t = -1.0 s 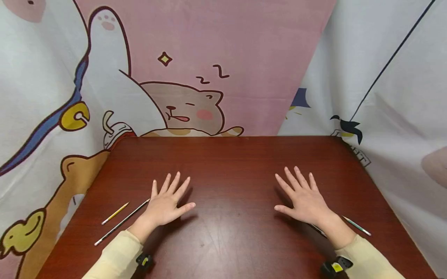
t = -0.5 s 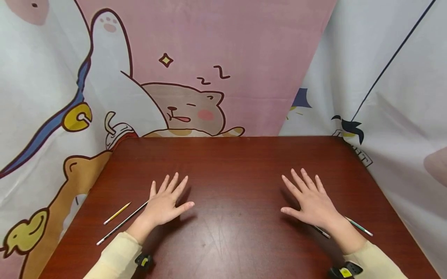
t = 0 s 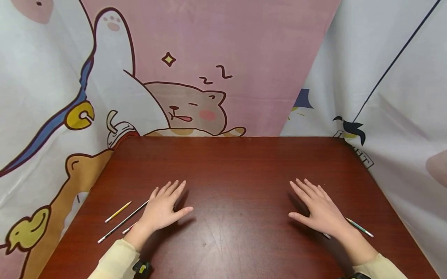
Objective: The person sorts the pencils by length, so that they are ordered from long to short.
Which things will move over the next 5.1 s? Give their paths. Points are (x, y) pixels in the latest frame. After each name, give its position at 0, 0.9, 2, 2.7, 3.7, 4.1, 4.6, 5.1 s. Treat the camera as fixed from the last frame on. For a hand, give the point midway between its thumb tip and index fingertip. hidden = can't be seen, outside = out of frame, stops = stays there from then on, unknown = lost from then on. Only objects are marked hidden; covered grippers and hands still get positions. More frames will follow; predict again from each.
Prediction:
long black striped pencil: (126, 221) (126, 221) (126, 221) (126, 221) (126, 217) (125, 218) (126, 214) (131, 205)
long teal striped pencil: hidden (330, 227) (330, 227) (330, 227) (329, 226) (330, 226) (328, 221) (315, 212)
left hand: (193, 195) (159, 201) (134, 211) (131, 216) (131, 221) (130, 220) (130, 217) (136, 209)
right hand: (295, 198) (320, 206) (335, 223) (335, 226) (336, 228) (336, 228) (334, 222) (321, 213)

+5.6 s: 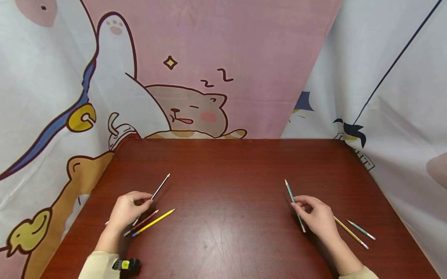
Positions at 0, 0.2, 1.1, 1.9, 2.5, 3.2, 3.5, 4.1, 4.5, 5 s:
long black striped pencil: (152, 199) (158, 196) (181, 186) (181, 178) stops
long teal striped pencil: (295, 205) (283, 204) (257, 198) (239, 196) (231, 195) (223, 193) (217, 191) (208, 187) (205, 184) (202, 182)
left hand: (155, 201) (163, 198) (185, 188) (185, 178) (185, 178) (186, 178) (186, 178) (186, 177) (181, 178) (177, 187)
right hand: (299, 204) (288, 202) (262, 196) (242, 193) (235, 192) (227, 190) (221, 188) (212, 184) (209, 181) (205, 178)

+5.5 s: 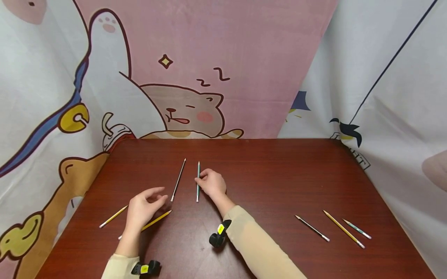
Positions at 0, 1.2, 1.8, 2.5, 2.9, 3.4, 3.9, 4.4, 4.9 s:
long teal striped pencil: (198, 181) (190, 183) stops
left hand: (169, 194) (170, 198) (168, 200) (165, 201) (158, 203) (158, 210) (163, 215) (165, 218) (162, 221)
right hand: (202, 178) (194, 177) (192, 177) (195, 180) (204, 185) (226, 191) (254, 196) (282, 198) (305, 205)

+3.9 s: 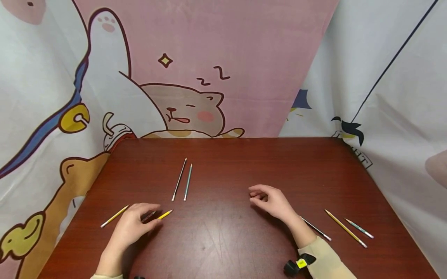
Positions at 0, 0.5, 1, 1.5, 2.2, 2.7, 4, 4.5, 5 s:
bright yellow pencil with blue end: (159, 218) (159, 218) (159, 218) (159, 218) (152, 224) (152, 224) (154, 219) (156, 216) (165, 209)
ochre yellow pencil with white end: (346, 228) (346, 228) (346, 228) (346, 228) (346, 228) (346, 228) (339, 221) (330, 213) (313, 208)
left hand: (164, 215) (166, 218) (163, 220) (162, 223) (159, 223) (158, 223) (159, 220) (161, 215) (170, 208)
right hand: (255, 196) (283, 198) (306, 204) (325, 211) (341, 221) (348, 226) (344, 221) (336, 213) (317, 208)

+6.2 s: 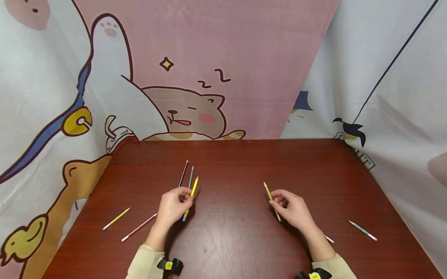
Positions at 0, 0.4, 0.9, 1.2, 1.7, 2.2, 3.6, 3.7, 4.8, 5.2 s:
bright yellow pencil with blue end: (191, 198) (194, 193) (195, 187) stops
ochre yellow pencil with white end: (272, 201) (261, 199) (251, 196) (245, 195) (238, 193) (232, 191) (218, 189) (217, 189) (212, 188) (210, 188)
left hand: (196, 197) (198, 192) (200, 185) (201, 183) (202, 182) (202, 183) (203, 182) (203, 182) (199, 184) (198, 187)
right hand: (276, 201) (265, 199) (255, 196) (249, 195) (242, 191) (236, 190) (221, 187) (220, 187) (216, 186) (214, 185)

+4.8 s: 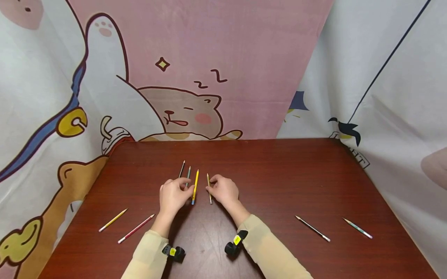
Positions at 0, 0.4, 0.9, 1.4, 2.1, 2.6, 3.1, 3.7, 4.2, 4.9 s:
left hand: (196, 184) (195, 187) (191, 192) (190, 196) (178, 204) (167, 208) (153, 213) (146, 220) (144, 223) (147, 226)
right hand: (213, 186) (211, 185) (209, 185) (211, 186) (236, 195) (264, 200) (289, 204) (310, 213) (315, 221) (315, 225)

